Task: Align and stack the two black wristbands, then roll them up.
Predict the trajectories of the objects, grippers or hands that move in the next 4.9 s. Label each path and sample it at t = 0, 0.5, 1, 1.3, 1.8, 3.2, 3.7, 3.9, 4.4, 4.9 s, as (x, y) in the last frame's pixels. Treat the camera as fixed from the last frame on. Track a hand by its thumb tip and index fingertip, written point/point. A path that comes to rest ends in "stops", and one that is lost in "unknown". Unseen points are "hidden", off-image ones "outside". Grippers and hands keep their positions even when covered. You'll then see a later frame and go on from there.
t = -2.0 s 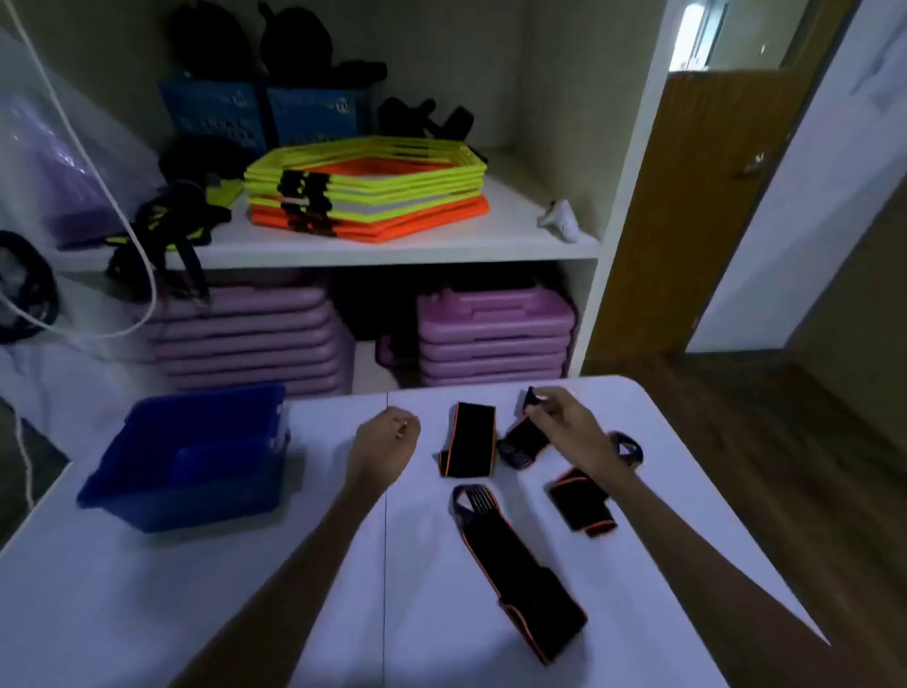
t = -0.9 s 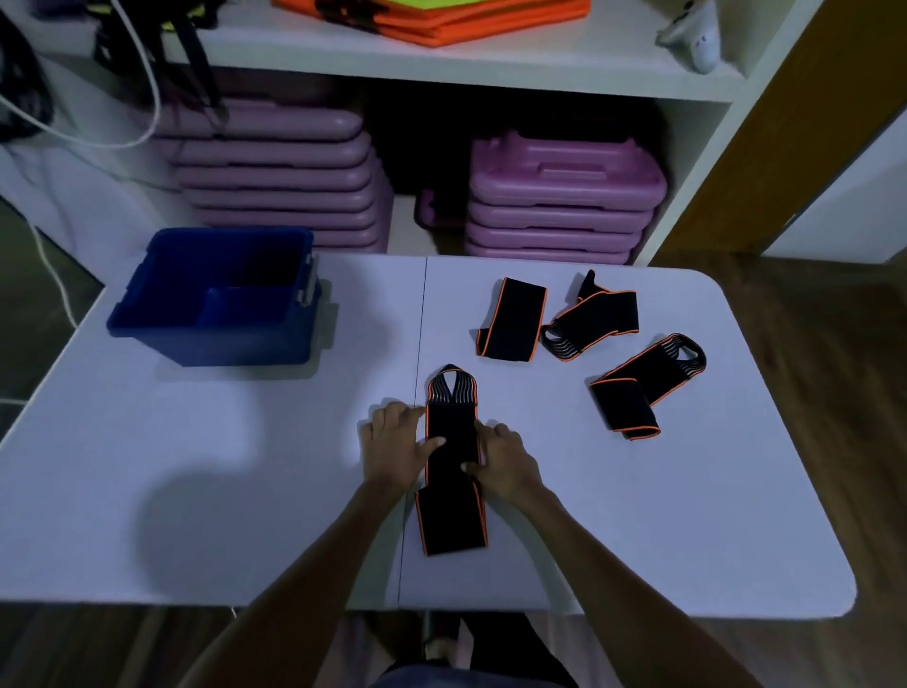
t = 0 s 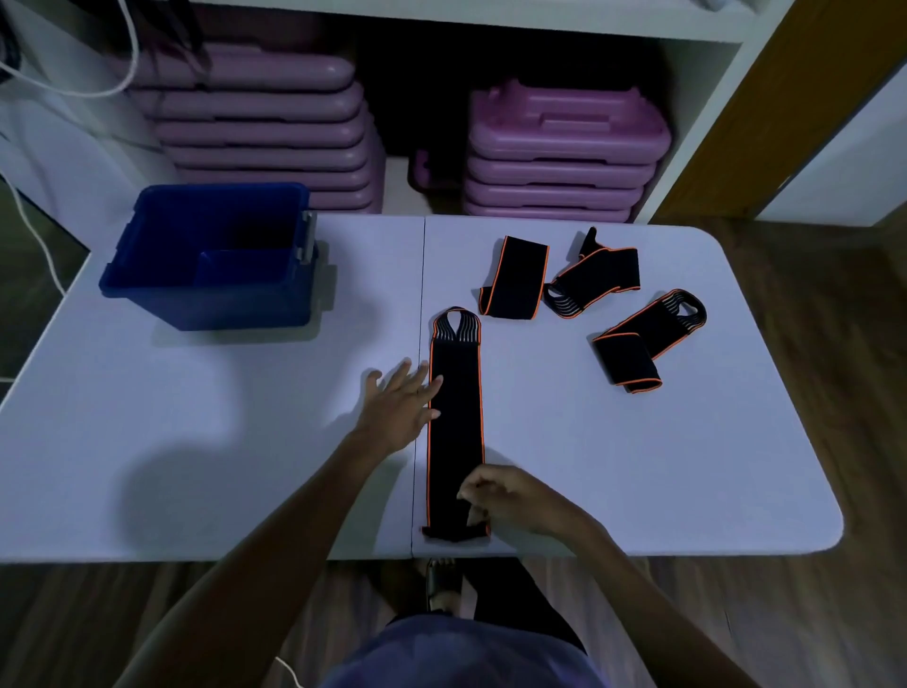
black wristband with orange trim: (455, 426) (439, 408) (444, 420) stops
black wristband with orange trim: (516, 278) (516, 278) (516, 278) (514, 278) (529, 334) (572, 295) (552, 289) (543, 310) (568, 263) (453, 383)
left hand: (432, 409)/(435, 378) (433, 413)/(415, 369) (490, 319)/(480, 302) (506, 294)/(488, 293) (510, 332)/(502, 322) (580, 238)/(590, 246) (535, 247)/(554, 234) (532, 249)/(533, 225) (545, 334)/(552, 322) (445, 459)/(445, 449)
right hand: (463, 491)/(459, 500) (453, 452)/(451, 398) (522, 331)/(521, 328) (529, 307)/(526, 316) (553, 331)/(547, 335) (545, 298)/(596, 262) (584, 254)/(577, 240) (594, 234)/(587, 230) (633, 185)/(635, 175) (477, 297)/(476, 296)

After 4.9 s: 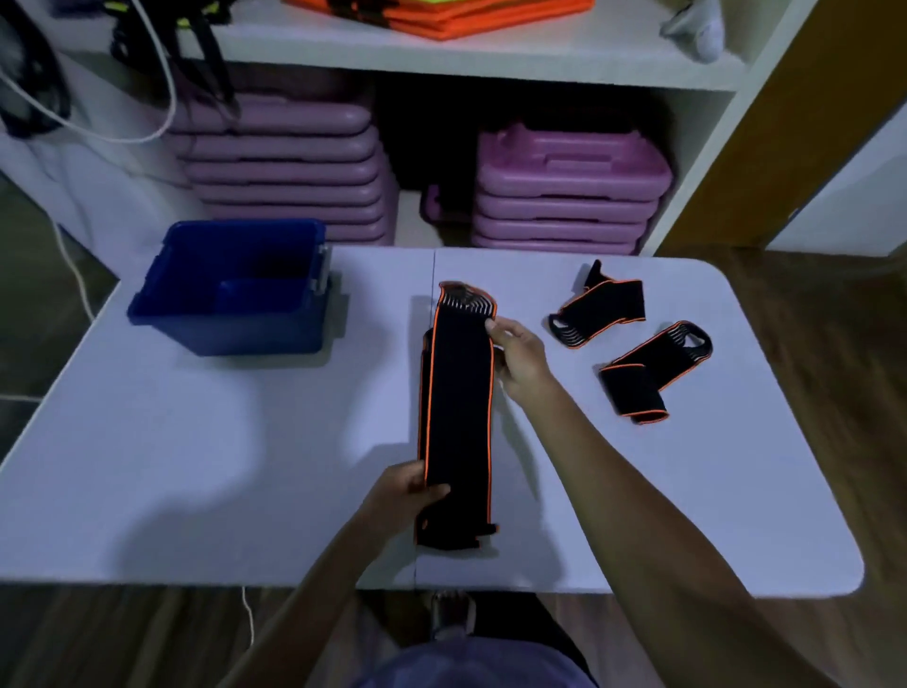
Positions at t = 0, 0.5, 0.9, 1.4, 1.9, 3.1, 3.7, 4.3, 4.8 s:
black wristband with orange trim: (424, 433) (424, 433) (424, 433) (446, 443) (447, 430) (447, 421) (452, 430) (457, 445) (443, 431)
black wristband with orange trim: (459, 411) (438, 433) (440, 431) (447, 441) (448, 428) (448, 421) (452, 430) (457, 445) (443, 431)
left hand: (449, 489)/(450, 478) (413, 484)/(408, 501) (400, 480)/(395, 515) (408, 516)/(416, 533) (428, 506)/(428, 479) (425, 499)/(422, 461) (434, 501)/(428, 452) (433, 456)/(418, 482) (408, 440)/(412, 428)
right hand: (483, 328)/(482, 327) (462, 356)/(458, 355) (482, 382)/(488, 402) (477, 506)/(481, 532) (461, 503)/(463, 499) (461, 502)/(461, 465) (471, 461)/(478, 456) (472, 460)/(485, 484) (456, 443)/(464, 436)

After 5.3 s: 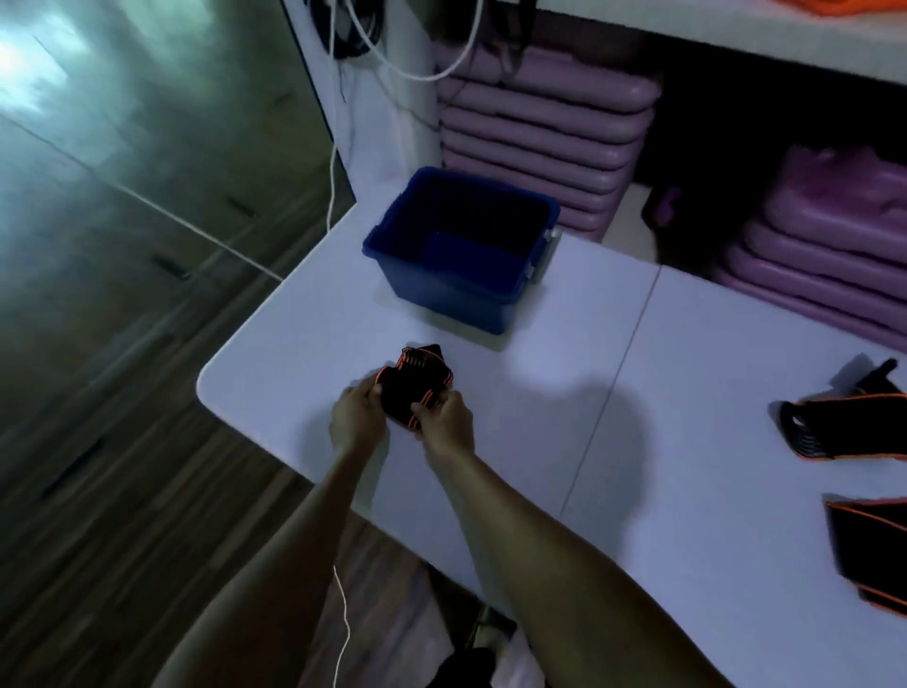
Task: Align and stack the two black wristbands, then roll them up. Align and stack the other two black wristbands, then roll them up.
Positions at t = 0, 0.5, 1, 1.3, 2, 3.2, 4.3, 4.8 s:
black wristband with orange trim: (412, 384) (384, 363) stops
black wristband with orange trim: (412, 384) (384, 363) stops
black wristband with orange trim: (848, 424) (848, 424) (875, 425) (850, 418) outside (650, 501) (696, 435) (696, 435)
black wristband with orange trim: (870, 546) (870, 546) (870, 546) (870, 546) (870, 546) (870, 546) (870, 546) outside
left hand: (371, 389)/(378, 371) (468, 412)/(472, 403) (825, 442)/(827, 420) (796, 433)/(802, 426) outside (620, 575)/(593, 552) outside outside
right hand: (410, 405)/(428, 403) (544, 440)/(541, 437) (873, 475)/(882, 455) (867, 450)/(857, 437) outside (712, 426)/(712, 419) outside outside

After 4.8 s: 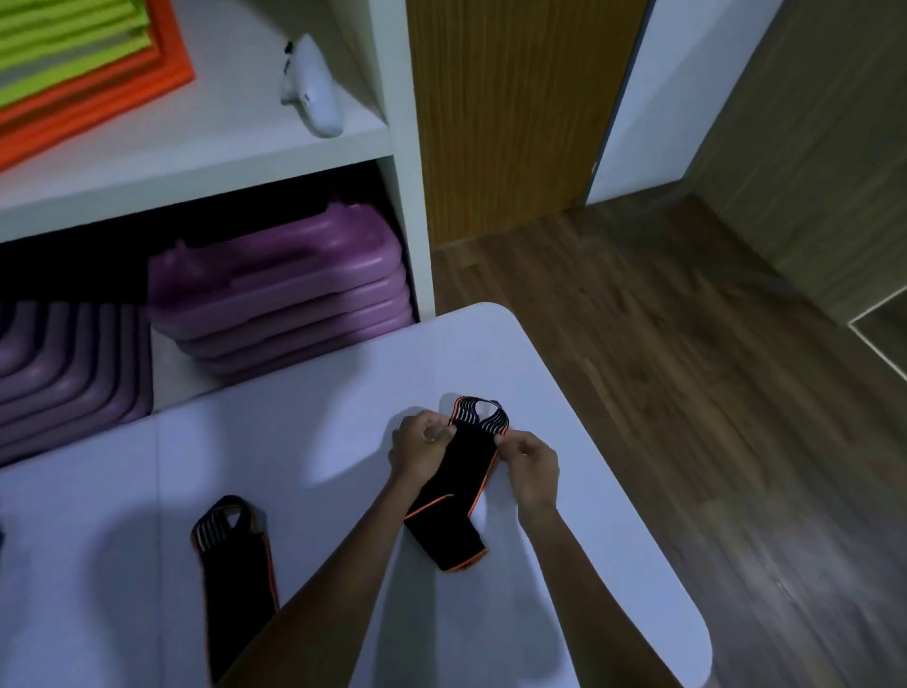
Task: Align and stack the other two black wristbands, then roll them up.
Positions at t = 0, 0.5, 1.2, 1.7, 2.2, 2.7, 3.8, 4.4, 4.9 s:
black wristband with orange trim: (238, 589) (238, 589) (238, 589) (238, 589) (242, 641) outside (240, 654) (241, 662) (247, 658)
black wristband with orange trim: (459, 482) (378, 345) (143, 460) outside outside outside (225, 673) (227, 679) (236, 672)
left hand: (456, 429)/(452, 430) (338, 301)/(339, 308) (243, 568)/(247, 528) outside outside outside outside outside outside
right hand: (503, 439)/(496, 442) (415, 302)/(412, 292) (51, 293)/(28, 277) (226, 543)/(225, 533) (251, 551)/(247, 544) (290, 660)/(275, 672) outside outside outside

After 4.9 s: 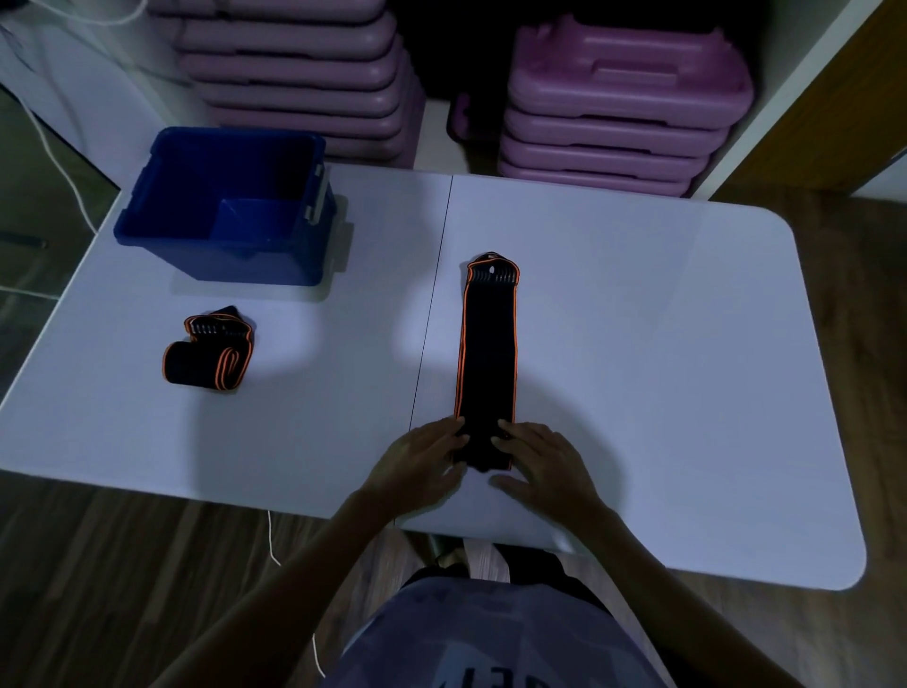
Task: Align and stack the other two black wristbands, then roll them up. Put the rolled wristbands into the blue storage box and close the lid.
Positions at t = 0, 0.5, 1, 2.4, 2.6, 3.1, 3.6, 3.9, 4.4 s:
black wristband with orange trim: (488, 363) (486, 355) (489, 359) (484, 362) (482, 361) (477, 373) (474, 370) (421, 341) (201, 200)
black wristband with orange trim: (488, 363) (486, 355) (489, 359) (484, 362) (483, 361) (477, 373) (473, 370) (421, 342) (203, 200)
left hand: (461, 460)/(464, 438) (460, 415)/(457, 419) (464, 437)/(468, 397) (473, 404)/(464, 373) (475, 414)/(468, 376) (458, 372)/(444, 376) (462, 373)/(459, 375) (413, 339)/(423, 337) (123, 215)/(122, 209)
right hand: (494, 470)/(497, 441) (504, 416)/(498, 406) (516, 413)/(509, 405) (511, 430)/(509, 376) (515, 404)/(505, 372) (506, 352)/(507, 375) (483, 371)/(509, 386) (436, 346)/(434, 331) (194, 204)/(195, 178)

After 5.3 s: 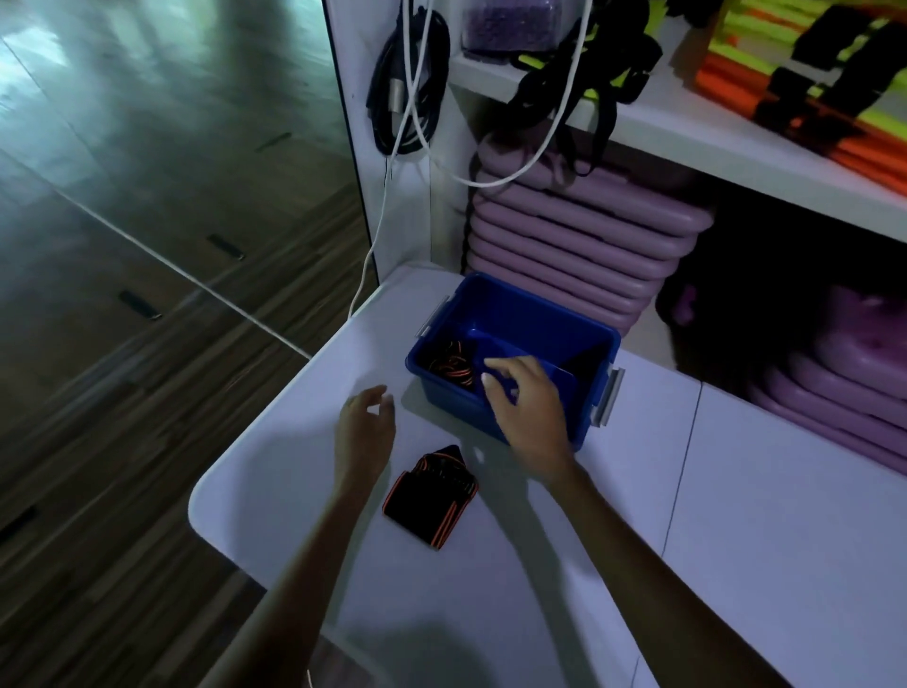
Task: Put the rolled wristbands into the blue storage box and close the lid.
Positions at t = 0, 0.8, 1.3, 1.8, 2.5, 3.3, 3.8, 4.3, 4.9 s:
black wristband with orange trim: (431, 498) (418, 504) (437, 406) (490, 326) (562, 325) hidden hidden hidden hidden
black wristband with orange trim: (431, 498) (418, 504) (437, 406) (490, 326) (562, 325) hidden hidden hidden hidden
blue box lid with black handle: hidden hidden hidden hidden hidden hidden hidden outside (532, 371)
left hand: (386, 395)/(385, 387) (400, 525)/(398, 524) (399, 434)/(422, 423) (445, 370)/(415, 338) (614, 178)/(611, 172) unknown
right hand: (486, 376)/(485, 365) (434, 527)/(444, 511) (470, 422)/(477, 398) (500, 333)/(508, 319) (681, 180)/(675, 171) unknown

